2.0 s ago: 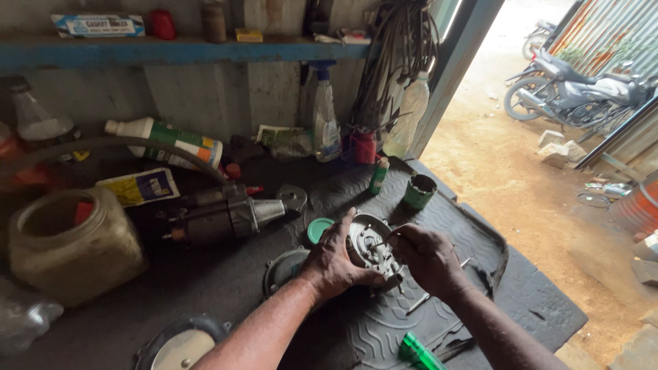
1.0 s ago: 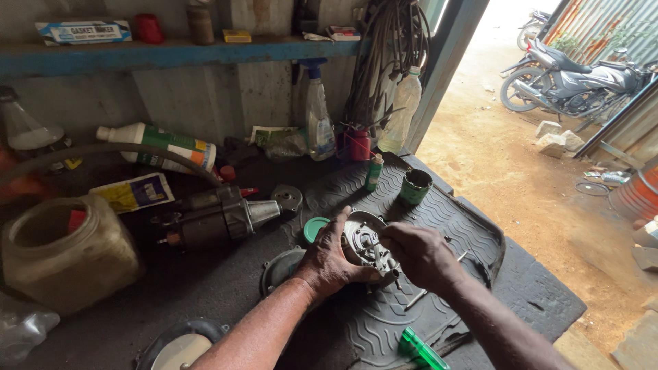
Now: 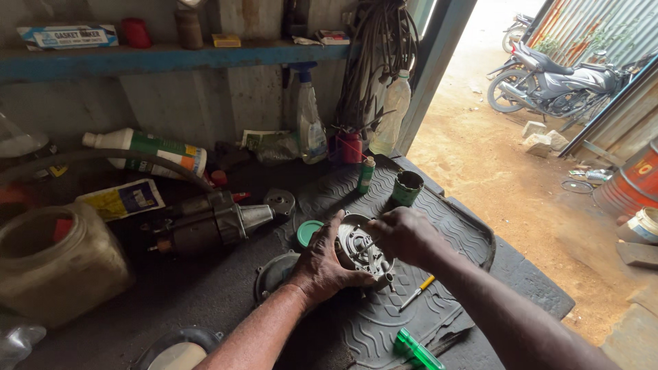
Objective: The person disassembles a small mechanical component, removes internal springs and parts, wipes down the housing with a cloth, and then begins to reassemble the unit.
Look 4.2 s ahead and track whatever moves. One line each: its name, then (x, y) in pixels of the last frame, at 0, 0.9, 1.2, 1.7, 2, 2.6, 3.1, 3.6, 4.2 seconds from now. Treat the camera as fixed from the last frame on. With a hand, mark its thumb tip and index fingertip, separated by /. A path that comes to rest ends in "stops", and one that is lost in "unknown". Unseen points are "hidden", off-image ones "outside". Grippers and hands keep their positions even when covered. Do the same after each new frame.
right hand: (373, 226)/(381, 239) (376, 238)/(401, 249) (375, 234)/(386, 234) (388, 240)/(368, 231) (392, 239)/(369, 230) (376, 231)/(372, 228) (380, 233)/(369, 231) (374, 232)/(370, 233) (378, 236)/(370, 231)

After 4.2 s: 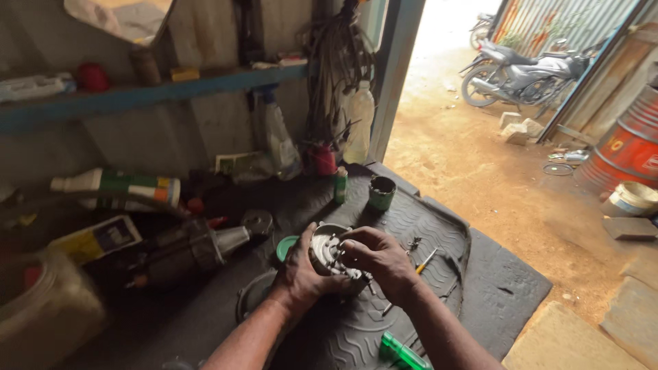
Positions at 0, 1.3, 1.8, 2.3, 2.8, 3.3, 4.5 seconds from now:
thin metal hex key: (337, 254) (363, 256) (356, 254) (357, 255) (362, 251) (357, 253) (355, 253)
right hand: (350, 244)/(342, 240) (378, 247)/(379, 242) (365, 254)/(360, 237) (359, 241)/(370, 239) (374, 248)/(370, 235) (363, 242)/(379, 258) (365, 252)/(360, 244)

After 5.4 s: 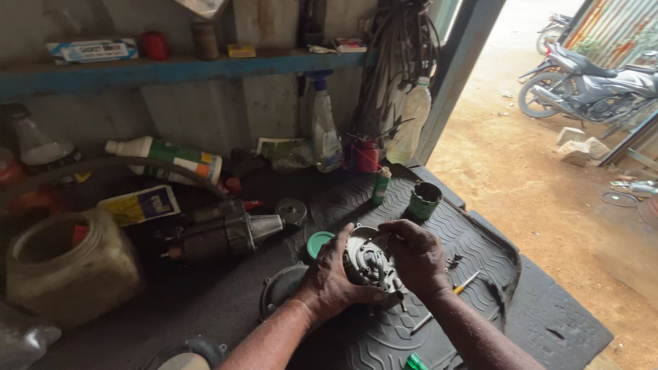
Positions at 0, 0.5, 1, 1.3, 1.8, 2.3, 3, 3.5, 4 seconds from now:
left hand: (385, 300)/(347, 222) (383, 302)/(347, 224) (383, 301)/(346, 223) (381, 302)/(343, 222) (384, 303)/(346, 223) (382, 301)/(344, 223) (386, 303)/(348, 223) (384, 300)/(344, 224) (376, 260)/(358, 225)
right hand: (390, 238)/(382, 229) (384, 240)/(379, 232) (373, 238)/(368, 230) (372, 241)/(366, 232) (387, 245)/(382, 231) (377, 214)/(380, 229) (388, 235)/(382, 220) (385, 233)/(394, 225) (386, 233)/(378, 219)

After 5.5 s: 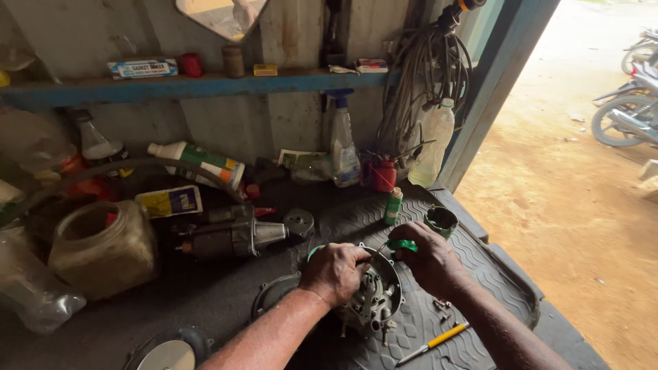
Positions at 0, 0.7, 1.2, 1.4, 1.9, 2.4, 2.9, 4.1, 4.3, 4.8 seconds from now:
round metal housing: (371, 286) (375, 288) (368, 286) (367, 288) (362, 286) (361, 291) stops
green-handled screwdriver: (404, 246) (400, 245) hidden hidden hidden hidden hidden (355, 268) (356, 270) hidden
left hand: (370, 266)/(371, 258) (371, 268)/(371, 262) (342, 256)/(343, 233) (343, 254)/(351, 241) (337, 250)/(343, 240) (346, 257)/(354, 250) (340, 255)/(348, 251) (338, 259)/(347, 252) stops
right hand: (394, 252)/(391, 238) (392, 255)/(383, 243) (374, 261)/(379, 248) (367, 266)/(377, 257) (362, 264)/(378, 261) (384, 258)/(390, 257) (382, 313)/(384, 311) (375, 309)/(371, 301) (380, 312)/(373, 304) (369, 313)/(380, 300)

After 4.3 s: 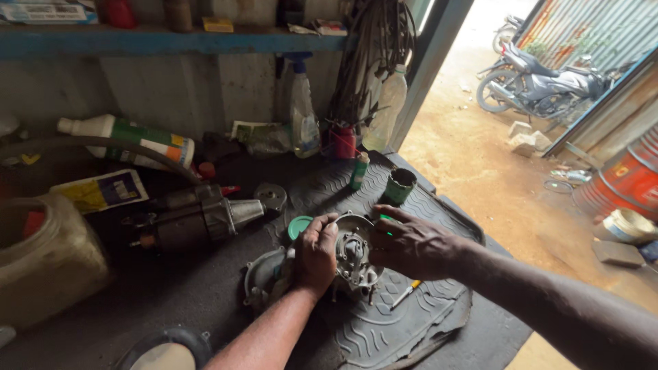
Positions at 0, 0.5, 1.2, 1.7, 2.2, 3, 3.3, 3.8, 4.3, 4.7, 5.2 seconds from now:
green-handled screwdriver: (387, 223) hidden hidden hidden hidden hidden (395, 205) hidden hidden hidden hidden
right hand: (385, 265)/(377, 259) (369, 269)/(377, 256) (370, 268)/(378, 259) (370, 263)/(375, 257) (377, 244)/(378, 240) (378, 245)/(375, 240) (381, 244)/(372, 242) (371, 249)/(375, 243) (357, 233)/(363, 227) (361, 226)/(364, 222) (378, 246)/(366, 232)

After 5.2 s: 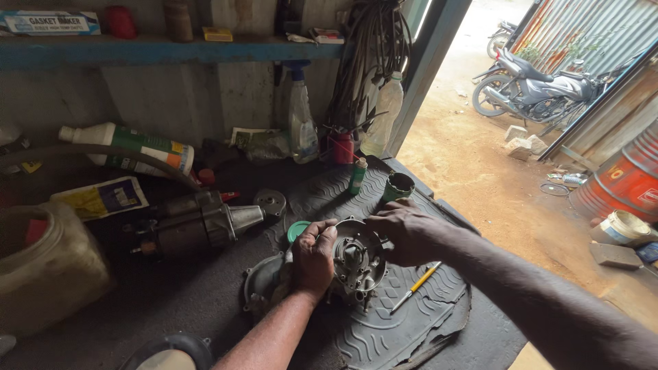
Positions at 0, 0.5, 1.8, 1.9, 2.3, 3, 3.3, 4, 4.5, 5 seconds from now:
green-handled screwdriver: hidden hidden (381, 216) (367, 212) (376, 215) hidden hidden (448, 320) stops
right hand: (376, 249)/(365, 236) (378, 251)/(377, 248) (357, 265)/(364, 266) (356, 266)/(356, 266) (355, 265)/(358, 263) (349, 264)/(359, 259) (349, 261)/(358, 257) (371, 313)/(384, 266) (359, 314)/(377, 262) (356, 317)/(375, 266)

